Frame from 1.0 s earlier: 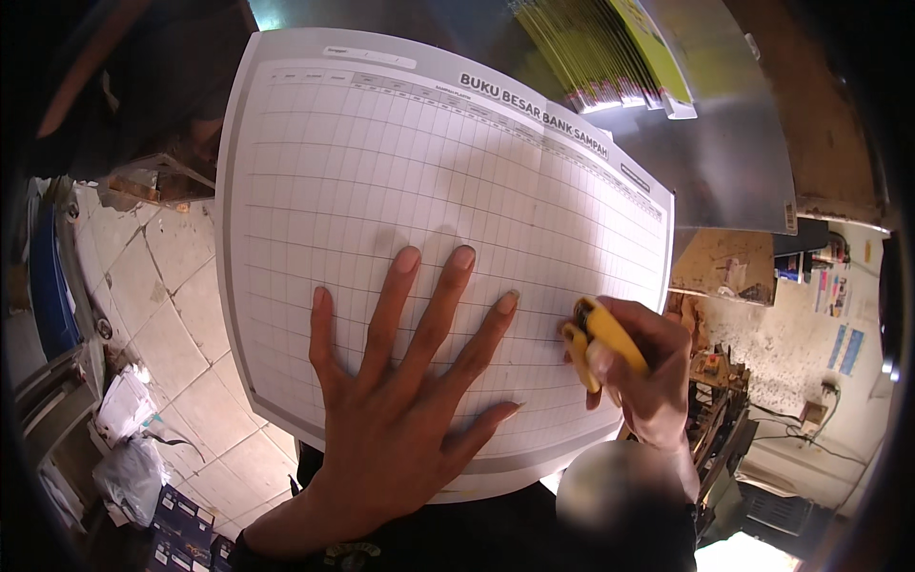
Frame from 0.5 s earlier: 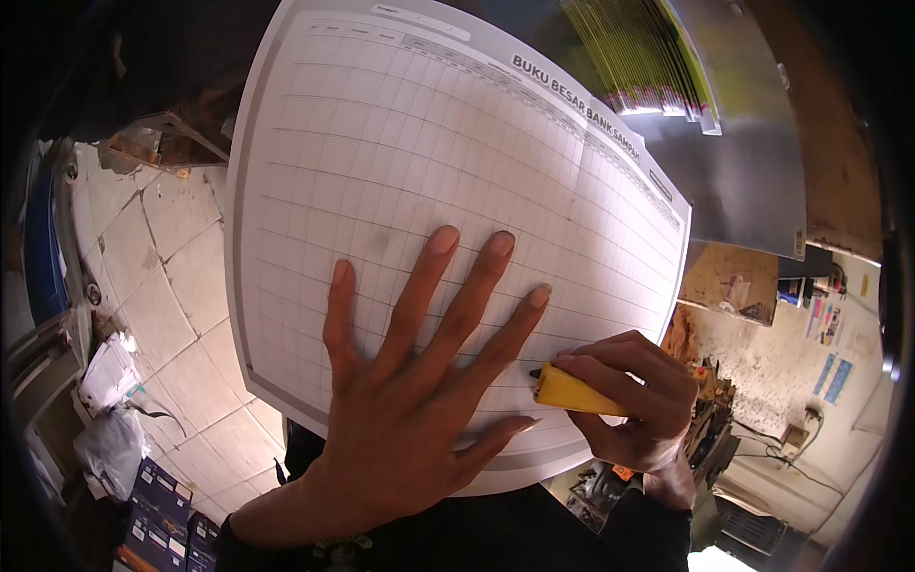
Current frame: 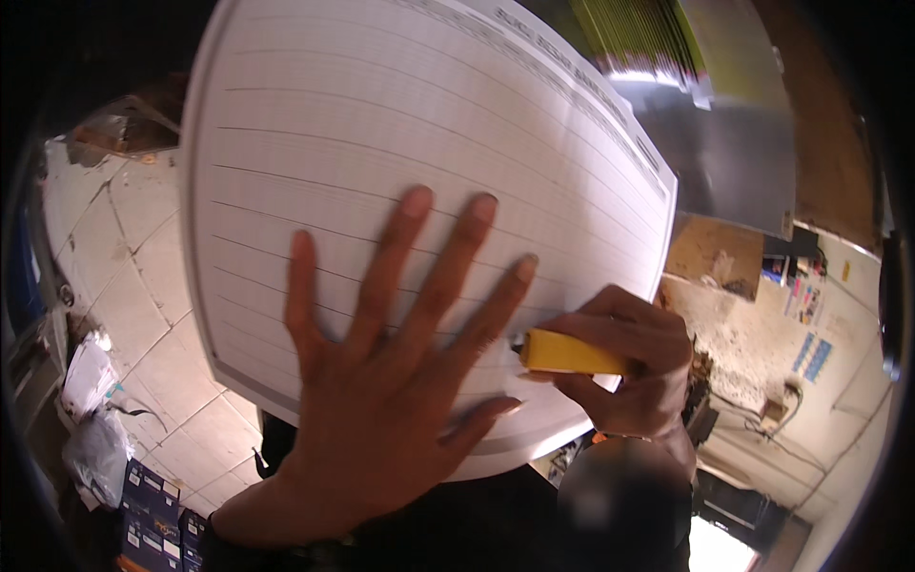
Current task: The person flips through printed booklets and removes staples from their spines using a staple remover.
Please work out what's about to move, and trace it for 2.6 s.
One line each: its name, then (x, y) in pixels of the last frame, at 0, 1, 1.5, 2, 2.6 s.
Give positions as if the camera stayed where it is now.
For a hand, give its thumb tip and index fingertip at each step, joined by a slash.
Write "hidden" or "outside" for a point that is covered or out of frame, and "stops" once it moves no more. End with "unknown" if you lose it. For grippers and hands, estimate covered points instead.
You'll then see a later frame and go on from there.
yellow stapler with staple remover: (575, 355) (541, 362) (583, 361) (572, 336) (600, 271)
left hand: (511, 401)/(506, 286) (498, 414)/(490, 285) (491, 427)/(482, 279) unknown
right hand: (541, 364)/(546, 314) (527, 379)/(517, 366) (558, 368)/(564, 357) (543, 371)/(543, 309) (600, 285)/(561, 237)

